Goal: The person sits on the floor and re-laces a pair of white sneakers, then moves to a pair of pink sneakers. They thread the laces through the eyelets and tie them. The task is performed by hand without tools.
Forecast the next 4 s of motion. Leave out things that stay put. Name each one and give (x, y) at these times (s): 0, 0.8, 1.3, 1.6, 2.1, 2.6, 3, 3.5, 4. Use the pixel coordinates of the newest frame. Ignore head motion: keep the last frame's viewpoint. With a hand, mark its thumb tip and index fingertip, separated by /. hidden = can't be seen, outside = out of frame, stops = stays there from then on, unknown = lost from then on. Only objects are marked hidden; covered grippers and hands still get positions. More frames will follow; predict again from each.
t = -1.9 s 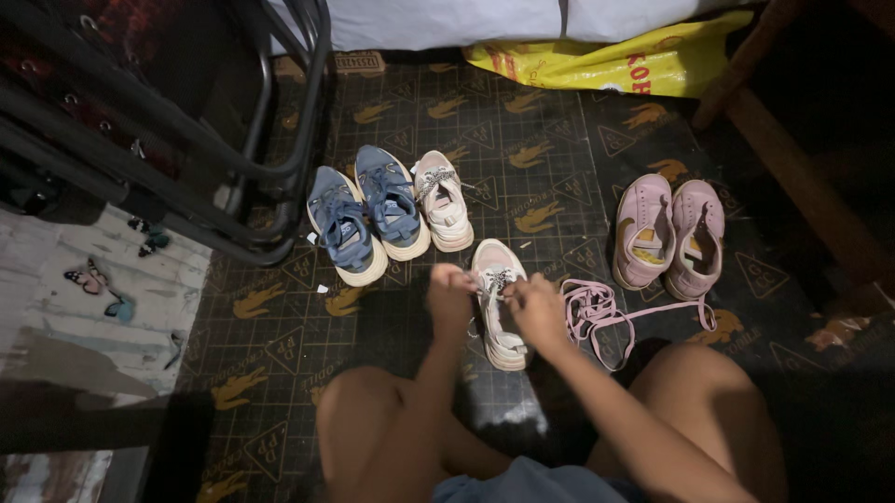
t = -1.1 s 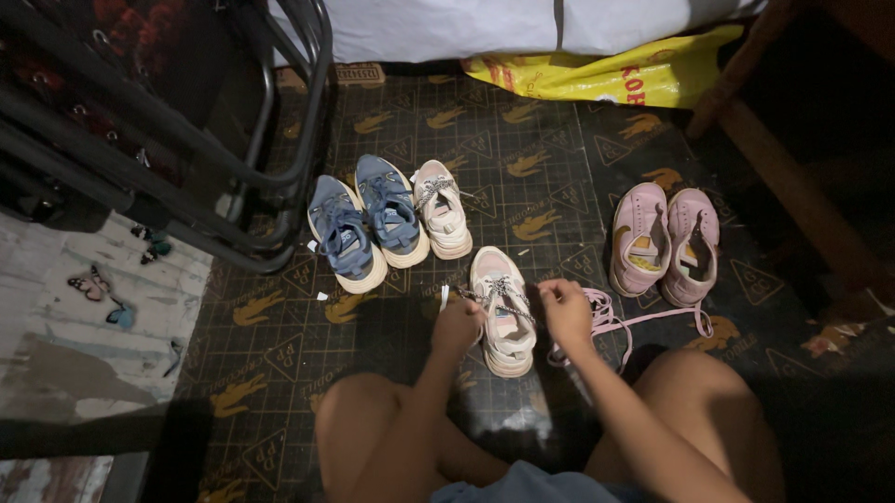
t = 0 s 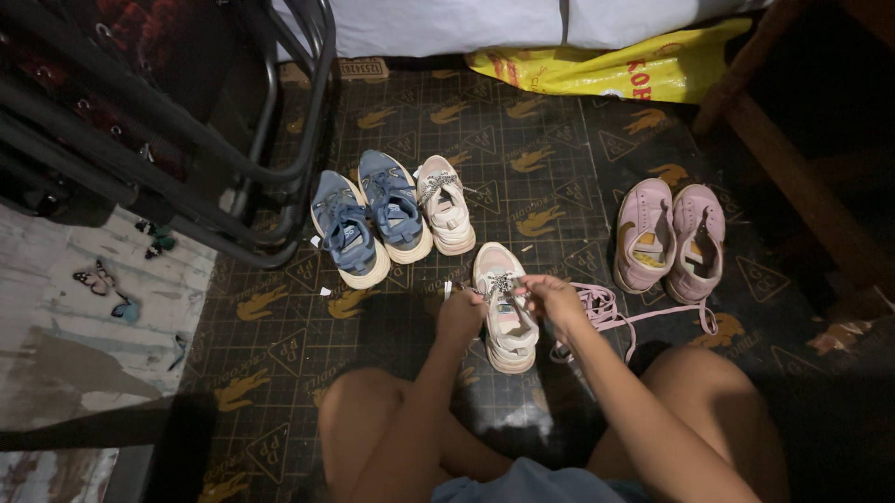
left hand: (484, 306)/(481, 303) (449, 273)/(451, 276) (478, 293)/(476, 298) (490, 284)/(493, 286) (473, 274)/(478, 271) (435, 241)/(440, 236) (492, 292)/(495, 294) (479, 273)/(485, 270) (456, 261)/(458, 254)
right hand: (531, 284)/(522, 283) (510, 309)/(512, 287) (521, 296)/(521, 289) (520, 299)/(520, 290) (523, 297)/(524, 292) (519, 296)/(521, 288) (494, 270)/(488, 272) (497, 285)/(493, 289) (517, 291)/(518, 284)

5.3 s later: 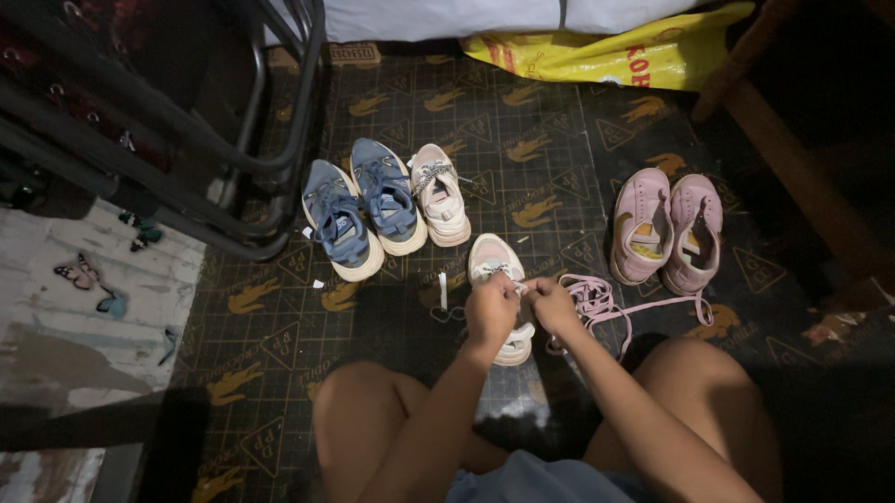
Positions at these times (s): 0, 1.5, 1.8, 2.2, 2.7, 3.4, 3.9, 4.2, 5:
left hand: (514, 288)/(512, 289) (508, 301)/(509, 279) (498, 304)/(485, 285) (494, 297)/(483, 289) (485, 297)/(478, 305) (477, 293)/(468, 296) (482, 287)/(486, 286) (476, 284)/(476, 282) (513, 257)/(513, 258)
right hand: (525, 291)/(522, 293) (548, 271)/(546, 271) (603, 251)/(597, 255) (621, 247)/(617, 243) (525, 287)/(527, 295) (554, 271)/(552, 272) (526, 284)/(524, 287) (532, 277)/(532, 280) (520, 253)/(510, 247)

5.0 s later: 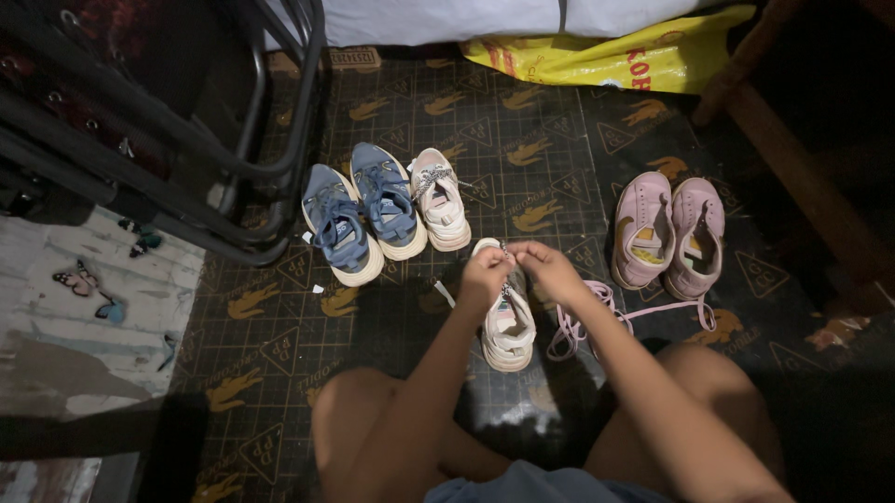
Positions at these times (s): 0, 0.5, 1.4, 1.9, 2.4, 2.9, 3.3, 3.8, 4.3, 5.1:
left hand: (512, 262)/(512, 264) (505, 262)/(505, 265) (504, 265)/(498, 261) (496, 262)/(491, 258) (434, 258)/(442, 253) (373, 280)/(378, 278) (488, 297)/(479, 285) (482, 298)/(477, 297) (481, 271)/(490, 282) (507, 287)/(510, 286)
right hand: (519, 258)/(509, 253) (517, 270)/(517, 271) (513, 271)/(510, 276) (524, 258)/(523, 256) (550, 246)/(542, 235) (574, 271)/(571, 266) (525, 301)/(517, 286) (538, 292)/(540, 287) (527, 289)/(532, 287) (509, 272)/(504, 266)

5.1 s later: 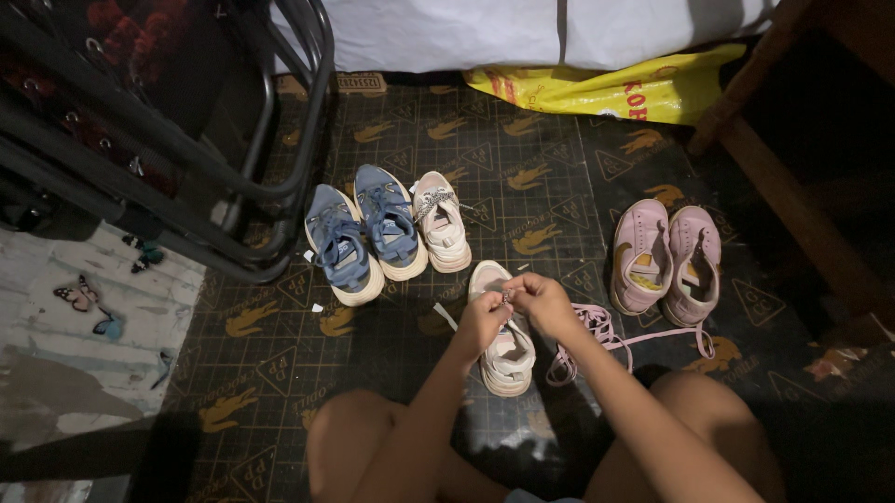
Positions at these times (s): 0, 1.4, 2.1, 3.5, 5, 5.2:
white sneaker with speckled lace: (503, 330) (510, 339) (510, 342) (504, 332) (496, 217) (495, 216)
left hand: (508, 309)/(512, 308) (501, 313)/(514, 304) (499, 314)/(500, 311) (510, 349)/(491, 337) (490, 239)/(490, 227) (491, 245)/(485, 239)
right hand: (511, 293)/(505, 287) (513, 305)/(503, 305) (519, 303)/(517, 302) (520, 331)/(527, 318) (541, 286)/(542, 276) (550, 286)/(554, 274)

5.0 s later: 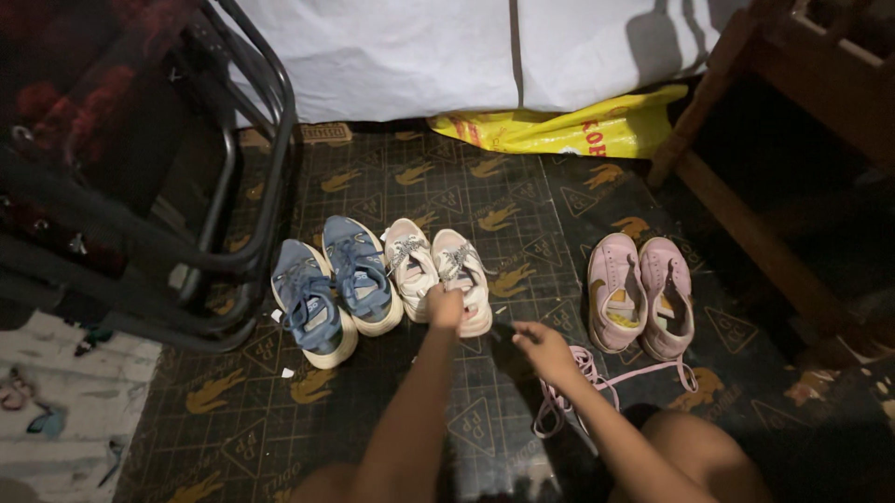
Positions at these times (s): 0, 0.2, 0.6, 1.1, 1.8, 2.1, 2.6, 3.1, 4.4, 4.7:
white sneaker with speckled lace: (461, 281) (462, 281) (458, 311) stops
pink sneaker: (617, 291) (617, 291) (615, 287) (616, 290) (526, 338) (506, 374) (510, 351) (501, 369) (478, 381) (476, 379)
left hand: (460, 291)/(460, 278) (462, 298)/(455, 290) (458, 338)/(454, 327) (474, 356)/(470, 347) (476, 372)/(476, 361) (470, 384)/(471, 377) (488, 391)/(487, 389) (489, 410)/(485, 406) (466, 410)/(458, 410) (463, 410)/(457, 414)
right hand: (516, 339)/(516, 327) (525, 339)/(528, 325) (587, 322)/(604, 301) (593, 326)/(619, 318) (525, 395)/(529, 378) (510, 450)/(509, 425) (500, 415)/(501, 400) (503, 445)/(498, 425) (522, 386)/(527, 381) (548, 397)/(553, 382)

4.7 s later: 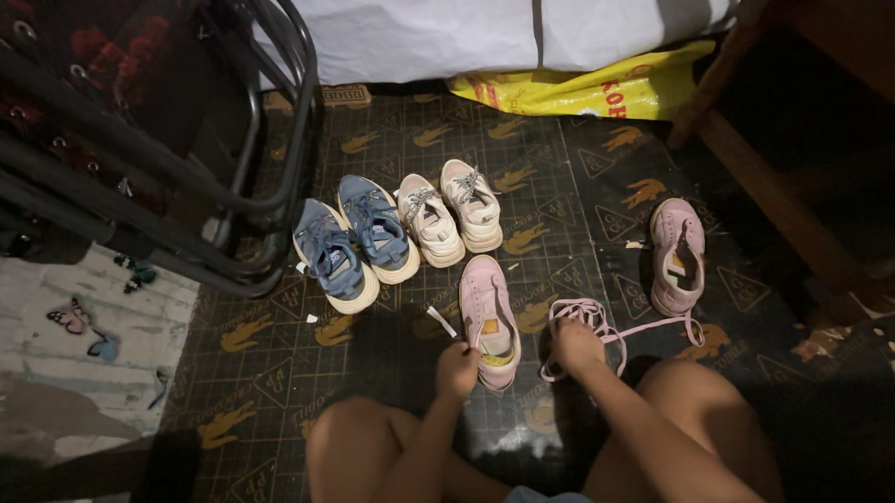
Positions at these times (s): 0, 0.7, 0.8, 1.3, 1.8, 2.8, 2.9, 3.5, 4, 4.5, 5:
pink shoelace: (575, 321) (561, 315) (548, 314) (541, 304) (538, 294) (510, 307) (505, 310) (494, 305) (486, 306) (503, 319) (486, 323)
left hand: (477, 348)/(472, 353) (506, 306)/(513, 302) (513, 299)/(528, 301) (468, 275)/(481, 270) (433, 272)/(444, 269) (458, 279)/(467, 272) (470, 280)/(478, 278) (439, 274)/(447, 269) (481, 291)/(489, 285) (469, 293)/(475, 282) (490, 301)/(498, 304)
right hand: (557, 339)/(562, 327) (559, 276)/(549, 280) (547, 286)/(539, 289) (564, 288)/(563, 293) (607, 288)/(612, 279) (530, 305)/(533, 304) (512, 306)/(511, 293) (522, 312)/(526, 312) (486, 310)/(486, 305) (511, 320)/(516, 321) (494, 328)/(493, 329)

